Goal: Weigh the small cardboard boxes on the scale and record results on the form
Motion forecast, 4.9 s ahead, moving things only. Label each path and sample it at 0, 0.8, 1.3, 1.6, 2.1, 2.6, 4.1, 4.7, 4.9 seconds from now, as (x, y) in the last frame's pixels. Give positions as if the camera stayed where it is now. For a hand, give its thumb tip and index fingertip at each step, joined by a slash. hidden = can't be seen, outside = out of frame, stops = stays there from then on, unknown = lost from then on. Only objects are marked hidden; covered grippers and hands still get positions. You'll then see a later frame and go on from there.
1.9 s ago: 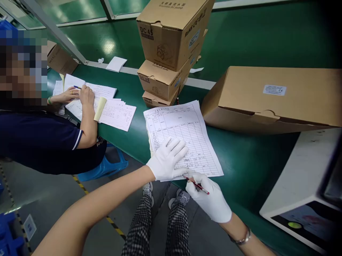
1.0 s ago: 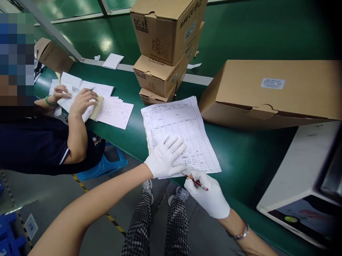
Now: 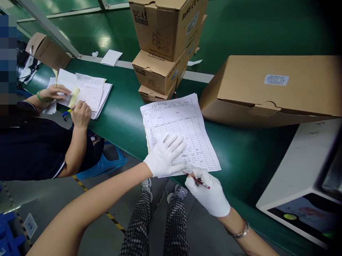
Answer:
white form with a printed table: (179, 133) (179, 133) (179, 132) (178, 132) (179, 132) (179, 132) hidden (171, 139) (170, 141)
red pen: (198, 181) (199, 180) (200, 180) (208, 180) (205, 179) (204, 181) (211, 181) (215, 161) (214, 163)
right hand: (192, 175)/(191, 178) (193, 174)/(193, 176) (194, 174)/(193, 176) (200, 174)/(200, 176) (198, 174)/(198, 175) (197, 174)/(197, 176) (202, 174)/(201, 175) (205, 166)/(200, 160) (198, 169)/(193, 162)

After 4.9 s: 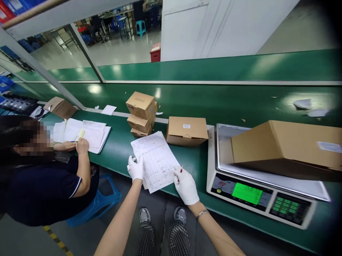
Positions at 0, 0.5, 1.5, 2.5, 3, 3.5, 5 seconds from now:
white form with a printed table: (156, 161) (151, 175) (114, 208) (117, 166) (109, 156) (105, 161) (111, 189)
red pen: (181, 170) outside (205, 145) (170, 98) (157, 89) (150, 84) (150, 113)
long cardboard box with white label: (289, 149) (271, 146) (184, 165) (182, 158) stops
small printed cardboard box: (141, 105) (141, 105) (141, 105) (141, 105) (141, 105) (136, 104) (111, 129)
left hand: (139, 157)/(131, 155) (134, 173)/(132, 175) (90, 197)/(93, 201) (105, 158)/(106, 162) (100, 154)/(102, 154) (87, 166)/(96, 161) (93, 187)/(101, 175)
right hand: (174, 175)/(171, 172) (327, 169)/(335, 144) (204, 182)/(206, 172) (153, 122)/(160, 115) (138, 108)/(144, 99) (131, 108)/(141, 99) (136, 127)/(142, 121)

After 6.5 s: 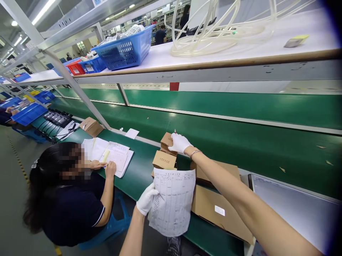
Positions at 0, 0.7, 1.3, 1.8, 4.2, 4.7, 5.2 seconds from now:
white form with a printed table: (172, 201) (167, 192) (172, 156) (167, 155) (319, 200) stops
red pen: (175, 132) (184, 148) (194, 169) (190, 159) outside hidden hidden
digital weighing scale: (299, 220) (299, 220) (299, 220) (299, 220) outside outside outside
left hand: (159, 193)/(163, 181) (147, 167)/(150, 163) (153, 156)/(148, 159) (154, 157)/(154, 156) outside/(321, 222) unknown
right hand: (169, 147)/(172, 140) (186, 180)/(179, 176) (186, 166)/(192, 174) (182, 166)/(189, 170) outside unknown

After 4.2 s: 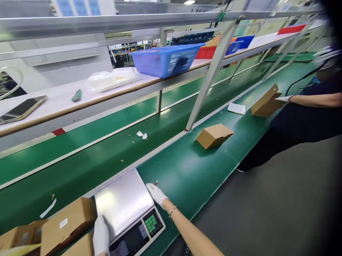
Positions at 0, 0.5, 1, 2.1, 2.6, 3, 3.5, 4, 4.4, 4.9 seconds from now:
red pen: (156, 183) (185, 160) (244, 152) (255, 103) (293, 122) (341, 135) outside outside hidden hidden
digital weighing scale: (128, 212) (167, 181) (173, 177) stops
white form with printed photos: (237, 108) (237, 108) (237, 108) (248, 104) (270, 125) (320, 151) (321, 151) (333, 120) (336, 110) (330, 109)
right hand: (149, 184)/(149, 179) (175, 164)/(172, 162) (229, 153)/(224, 151) (253, 104)/(254, 107) (300, 126)/(290, 130) (321, 137)/(297, 144) outside outside outside outside

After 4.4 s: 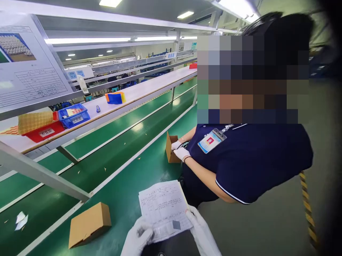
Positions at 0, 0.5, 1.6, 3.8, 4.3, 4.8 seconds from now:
red pen: hidden hidden (178, 223) hidden hidden outside
white form with printed photos: (165, 211) (170, 198) (165, 206) hidden hidden hidden
small plain cardboard box: (89, 225) (89, 225) (89, 225) hidden hidden outside
left hand: (152, 226)/(152, 235) (146, 201)/(159, 209) (152, 216)/(156, 225) unknown
right hand: (186, 207)/(181, 206) (190, 205)/(189, 203) (167, 230)/(161, 220) unknown

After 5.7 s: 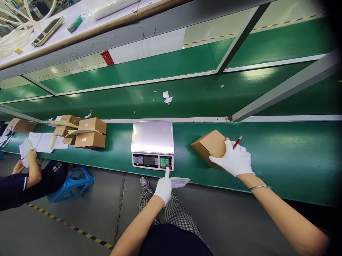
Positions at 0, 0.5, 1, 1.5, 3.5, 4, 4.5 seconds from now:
red pen: (237, 142) (234, 144) (200, 133) (158, 119) hidden (183, 168) (182, 159)
white form with printed photos: (178, 182) (161, 203) (135, 195) (118, 193) (81, 169) (89, 156) (91, 158)
small plain cardboard box: (211, 148) (209, 151) (182, 144) (149, 135) (148, 132) stops
left hand: (169, 185)/(171, 181) (154, 214)/(159, 196) (127, 202)/(131, 191) (110, 201)/(110, 203) (66, 182)/(72, 180) (75, 168)/(81, 165) (77, 169)/(82, 167)

